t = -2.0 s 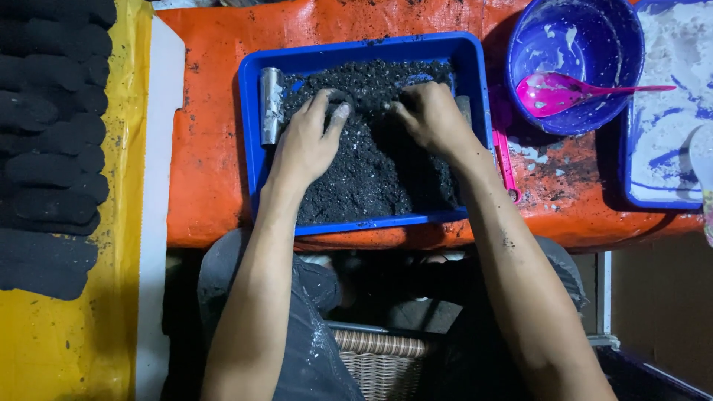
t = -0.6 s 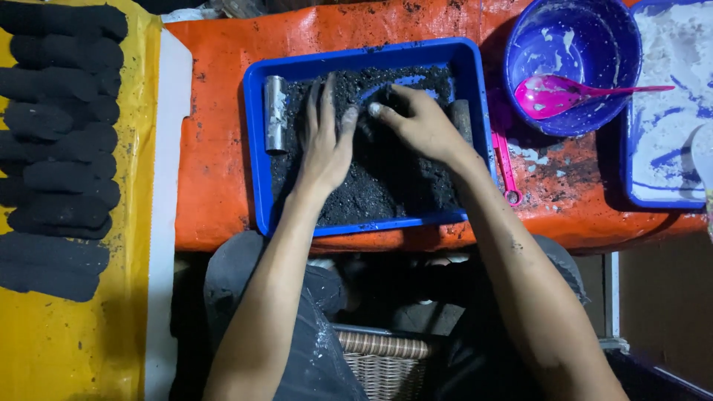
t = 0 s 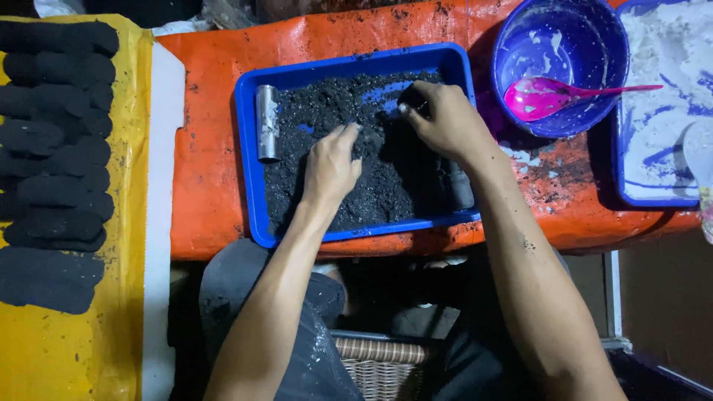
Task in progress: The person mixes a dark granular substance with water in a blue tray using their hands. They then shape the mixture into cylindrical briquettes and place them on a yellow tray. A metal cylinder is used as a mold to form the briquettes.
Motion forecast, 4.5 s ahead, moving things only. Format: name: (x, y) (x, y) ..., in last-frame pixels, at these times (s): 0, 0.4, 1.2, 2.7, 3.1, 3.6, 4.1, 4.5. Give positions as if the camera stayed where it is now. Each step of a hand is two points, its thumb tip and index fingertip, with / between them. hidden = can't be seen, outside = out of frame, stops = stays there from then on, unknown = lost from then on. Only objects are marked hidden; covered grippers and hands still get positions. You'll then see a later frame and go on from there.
dark granular charcoal mixture: (363, 153) (363, 150) (355, 152) (361, 151) (354, 150) (354, 150) (350, 150) (346, 151)
left hand: (357, 162)/(358, 129) (351, 123)/(344, 164) (340, 112)/(332, 105) (365, 142)/(360, 115) (351, 123)/(343, 119) (338, 113)/(331, 117) (333, 107)/(324, 106) (336, 111)/(323, 101)
right hand: (406, 113)/(407, 92) (392, 147)/(396, 111) (376, 137)/(388, 147) (393, 148)/(386, 116) (379, 197)/(387, 178) (373, 185)/(379, 182) (347, 167)/(343, 159) (350, 167)/(336, 151)

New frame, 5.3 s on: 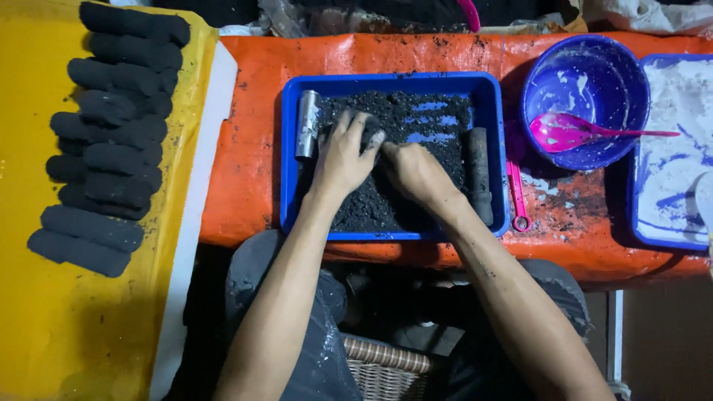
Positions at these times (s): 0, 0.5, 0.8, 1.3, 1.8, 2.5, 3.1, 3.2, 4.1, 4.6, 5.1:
dark granular charcoal mixture: (381, 162) (385, 164) (393, 175) (392, 176) (404, 192) (397, 178) (390, 164) (390, 164) (388, 167) stops
left hand: (380, 138)/(373, 120) (399, 217)/(384, 161) (394, 231)/(359, 163) (383, 205)/(377, 170) (372, 184)/(368, 206) (379, 233)/(339, 190) (371, 197)/(371, 177) (373, 193)/(372, 180) (371, 186)/(369, 159) (372, 178)/(364, 155) (376, 190)/(372, 151)
right hand: (388, 170)/(383, 161) (411, 169)/(420, 137) (428, 206)/(452, 154) (442, 229)/(459, 188) (480, 239)/(482, 213) (405, 239)/(443, 185) (401, 202)/(404, 172) (405, 190)/(402, 174) (396, 198)/(398, 159) (387, 185)/(390, 167) (402, 188)/(411, 148)

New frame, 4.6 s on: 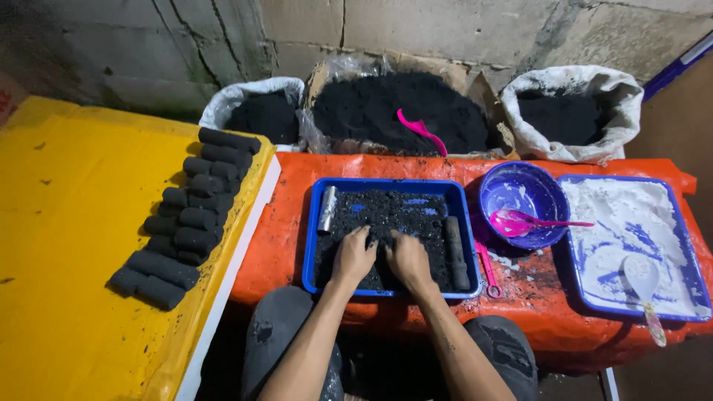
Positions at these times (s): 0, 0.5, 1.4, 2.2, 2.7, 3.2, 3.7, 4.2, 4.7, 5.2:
left hand: (375, 241)/(370, 226) (378, 250)/(375, 222) (383, 238)/(376, 246) (383, 223)/(375, 213) (381, 227)/(375, 214) (379, 234)/(378, 209) (379, 226)/(377, 217) (383, 219)/(378, 211) (383, 226)/(386, 208) (399, 238)/(400, 218)
right hand: (386, 247)/(388, 236) (397, 248)/(403, 221) (407, 230)/(411, 240) (381, 253)/(380, 233) (389, 246)/(392, 243) (411, 222)/(423, 210) (413, 220)/(418, 212) (396, 245)/(393, 227) (407, 232)/(416, 213) (414, 230)/(426, 213)

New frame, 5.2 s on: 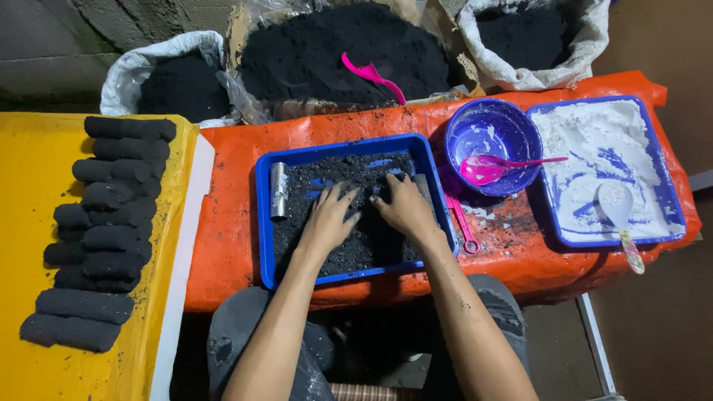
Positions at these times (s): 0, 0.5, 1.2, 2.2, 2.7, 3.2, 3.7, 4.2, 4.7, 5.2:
dark granular charcoal mixture: (353, 212) (353, 212) (355, 212) (347, 211) (346, 210) (346, 212) (348, 218) (346, 220) (347, 221) (341, 218)
left hand: (360, 215)/(359, 190) (343, 198)/(339, 190) (349, 202)/(346, 188) (328, 185)/(320, 171) (326, 185)/(319, 171) (333, 187)/(313, 176) (333, 217)/(307, 209) (321, 237)/(288, 227) (332, 251)/(308, 253) (341, 232)/(321, 222)
right hand: (376, 203)/(387, 180) (378, 199)/(389, 178) (376, 216)/(384, 203) (324, 235)/(323, 203) (331, 217)/(341, 226) (365, 188)/(375, 168) (374, 246)/(401, 239) (386, 261)/(409, 248) (363, 249)/(384, 242) (348, 226)/(356, 218)

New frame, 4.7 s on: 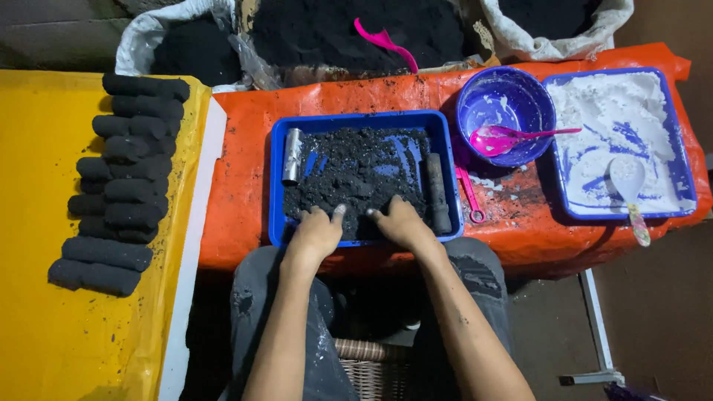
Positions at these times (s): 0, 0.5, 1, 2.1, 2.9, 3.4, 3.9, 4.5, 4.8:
dark granular charcoal mixture: (355, 184) (349, 178) stops
left hand: (340, 210)/(316, 213) (349, 187)/(331, 180) (332, 172)/(323, 152) (321, 167)/(311, 154) (317, 158)/(308, 146) (337, 170)/(315, 156) (334, 158)/(323, 155) (330, 156)/(316, 152) (332, 159)/(315, 151)
right hand: (370, 212)/(390, 207) (356, 187)/(364, 181) (368, 171)/(379, 152) (344, 189)/(335, 167) (327, 147)/(322, 141) (345, 176)/(335, 163) (348, 218)/(354, 161) (332, 236)/(335, 180) (364, 206)/(356, 181)

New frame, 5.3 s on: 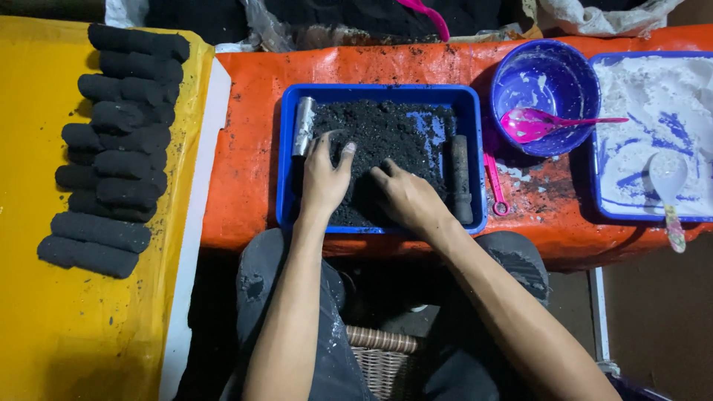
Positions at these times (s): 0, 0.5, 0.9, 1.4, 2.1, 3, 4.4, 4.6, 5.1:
left hand: (354, 146)/(340, 132) (356, 156)/(346, 142) (357, 157)/(345, 144) (361, 171)/(345, 148) (361, 169)/(347, 148) (361, 169)/(346, 149) (364, 163)/(353, 146) (367, 160)/(365, 133) (340, 172)/(336, 153)
right hand: (381, 198)/(373, 175) (395, 191)/(389, 185) (393, 168)/(394, 169) (395, 206)/(409, 197) (399, 213)/(399, 208) (411, 206)/(413, 201) (396, 161)/(396, 135) (404, 154)/(414, 125) (407, 151)/(400, 123)

